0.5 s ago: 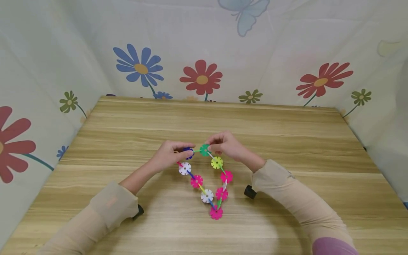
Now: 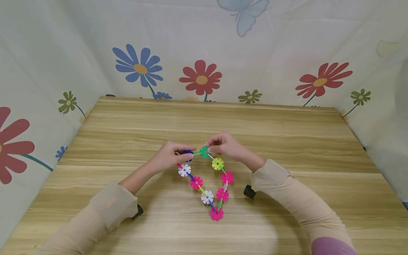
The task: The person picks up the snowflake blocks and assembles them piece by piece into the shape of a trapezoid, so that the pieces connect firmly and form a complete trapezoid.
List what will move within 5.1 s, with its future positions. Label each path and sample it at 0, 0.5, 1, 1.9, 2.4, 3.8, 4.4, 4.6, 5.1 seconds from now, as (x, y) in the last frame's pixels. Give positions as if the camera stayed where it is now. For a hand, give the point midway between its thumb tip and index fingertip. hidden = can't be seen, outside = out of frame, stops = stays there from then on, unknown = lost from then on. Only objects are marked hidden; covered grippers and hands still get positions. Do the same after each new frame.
colorful snowflake block trapezoid: (206, 178) (206, 180) (207, 180) (207, 180) (207, 183) (205, 181) (198, 155) (198, 152) (208, 147)
left hand: (191, 152) (191, 153) (194, 154) (192, 152) (194, 157) (193, 156) (181, 137) (179, 135) (188, 137)
right hand: (203, 149) (203, 151) (204, 151) (202, 150) (203, 153) (201, 151) (211, 145) (212, 147) (221, 138)

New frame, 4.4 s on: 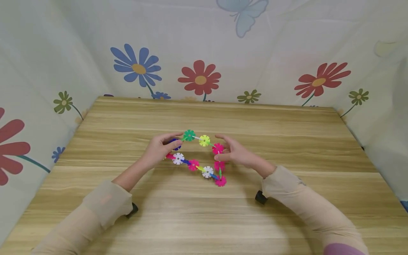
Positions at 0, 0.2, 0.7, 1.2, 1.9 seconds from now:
colorful snowflake block trapezoid: (198, 156) (197, 153) (208, 147) (221, 139) (225, 140)
left hand: (180, 137) (178, 135) (187, 137) (201, 133) (207, 134)
right hand: (210, 146) (211, 148) (221, 138) (233, 130) (236, 132)

